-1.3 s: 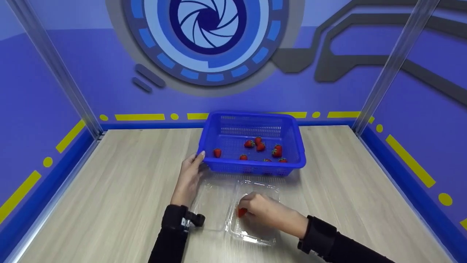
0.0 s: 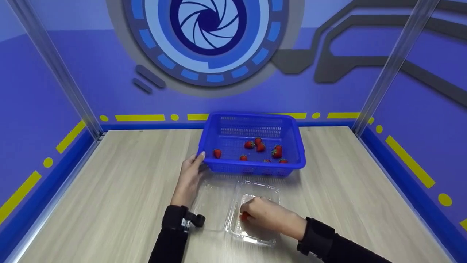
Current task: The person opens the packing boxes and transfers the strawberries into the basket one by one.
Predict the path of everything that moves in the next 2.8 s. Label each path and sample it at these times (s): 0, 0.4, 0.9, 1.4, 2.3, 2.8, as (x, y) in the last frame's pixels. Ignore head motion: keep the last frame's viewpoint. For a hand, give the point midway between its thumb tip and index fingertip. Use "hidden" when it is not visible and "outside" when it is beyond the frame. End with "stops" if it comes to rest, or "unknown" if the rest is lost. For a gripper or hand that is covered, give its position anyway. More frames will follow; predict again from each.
red strawberry: (245, 216) (246, 204) (246, 185) (249, 180) (272, 140) (265, 154)
right hand: (250, 218) (248, 206) (246, 189) (249, 184) (275, 144) (275, 147)

